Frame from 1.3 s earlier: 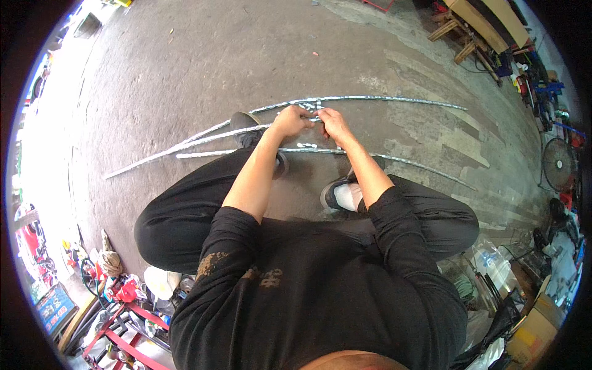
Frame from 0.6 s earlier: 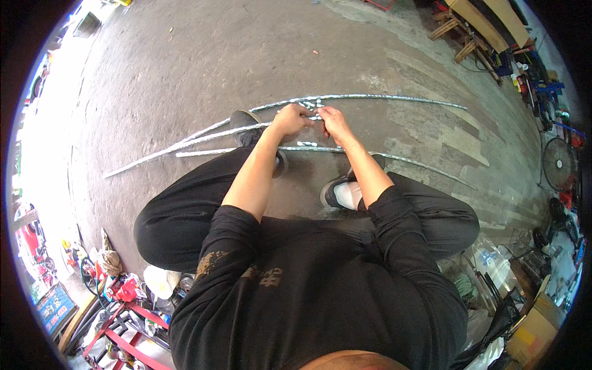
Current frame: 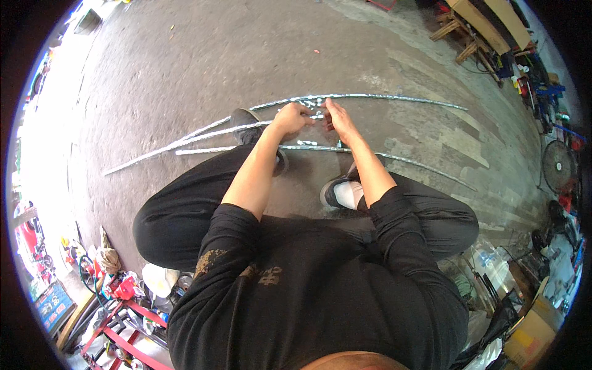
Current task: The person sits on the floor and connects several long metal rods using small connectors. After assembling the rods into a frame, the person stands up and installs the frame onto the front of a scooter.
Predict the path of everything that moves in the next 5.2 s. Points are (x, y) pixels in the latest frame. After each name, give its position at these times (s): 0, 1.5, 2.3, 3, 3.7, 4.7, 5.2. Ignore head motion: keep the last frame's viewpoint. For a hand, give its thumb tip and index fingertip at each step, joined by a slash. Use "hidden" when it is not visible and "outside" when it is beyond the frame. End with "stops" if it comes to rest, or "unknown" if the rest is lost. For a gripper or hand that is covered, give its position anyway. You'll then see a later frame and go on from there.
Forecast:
small metal connector: (339, 144) (339, 144) (334, 144) (327, 116) stops
right hand: (328, 99)/(319, 109) (319, 107)/(317, 112) (331, 144)/(342, 141) (326, 118)/(322, 111) (326, 112)/(324, 114) (325, 111)/(322, 108) (321, 111)/(318, 111)

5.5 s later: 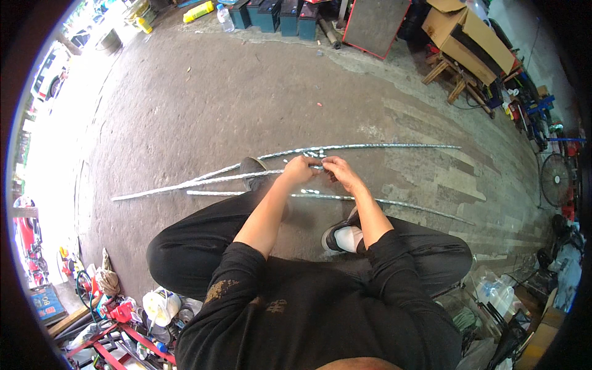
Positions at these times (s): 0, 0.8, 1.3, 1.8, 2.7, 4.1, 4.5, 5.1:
right hand: (326, 157)/(322, 162) (325, 157)/(321, 161) (321, 159)/(318, 163) (322, 156)/(318, 161) (324, 155)/(319, 165) (331, 173)/(337, 168) (334, 163)/(331, 160) (332, 165)/(328, 163)

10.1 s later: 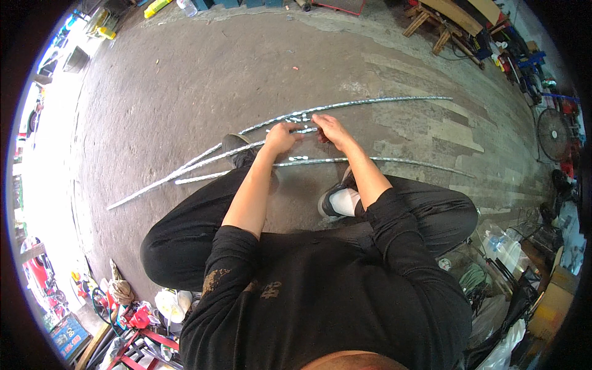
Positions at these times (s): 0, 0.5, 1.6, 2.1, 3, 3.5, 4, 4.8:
small metal connector: hidden hidden (325, 140) (323, 126) stops
left hand: (301, 137)/(299, 128) (301, 137)/(301, 128) (305, 137)/(304, 127) (313, 135)/(312, 124) (313, 135)/(312, 124) (313, 135)/(313, 124) (318, 124)/(315, 110) (406, 309)/(449, 296)
right hand: (313, 117)/(311, 124) (311, 125)/(314, 135) (323, 143)/(329, 135) (322, 128)/(320, 124) (322, 113)/(320, 124) (319, 116)/(316, 122) (317, 121)/(316, 120) (317, 128)/(314, 123)

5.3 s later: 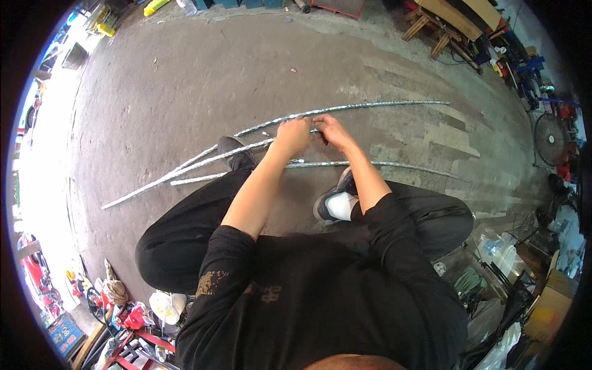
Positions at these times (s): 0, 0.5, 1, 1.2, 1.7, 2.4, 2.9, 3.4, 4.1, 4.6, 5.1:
small metal connector: (315, 130) (316, 131) (308, 131) (307, 132) (302, 133) hidden hidden hidden hidden hidden hidden
small metal connector: hidden hidden hidden hidden hidden (303, 123) (306, 127) (309, 135) stops
left hand: (311, 138)/(308, 120) (311, 138)/(310, 128) (311, 137)/(308, 128) (304, 138)/(301, 128) (298, 140)/(295, 130) (301, 143)/(297, 133) stops
right hand: (314, 123)/(313, 123) (312, 123)/(310, 128) (310, 123)/(307, 127) (305, 124)/(303, 129) (300, 125)/(297, 130) (304, 130)/(306, 121) (307, 129)/(306, 126) (313, 131)/(313, 123) stops

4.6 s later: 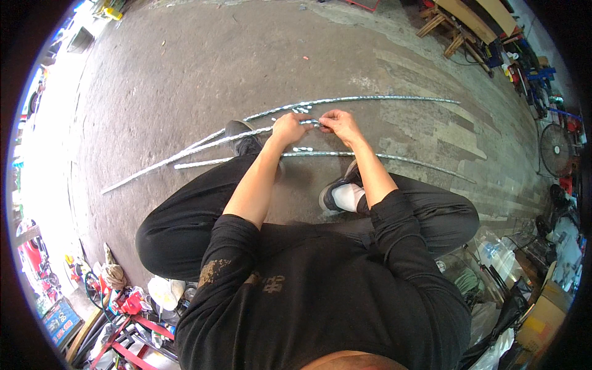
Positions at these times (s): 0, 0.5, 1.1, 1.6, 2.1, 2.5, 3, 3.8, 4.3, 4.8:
right hand: (320, 120)/(320, 117) (320, 121)/(321, 112) (320, 116)/(321, 119) (321, 110)/(323, 126) (320, 115)/(322, 130) (320, 115)/(317, 119) stops

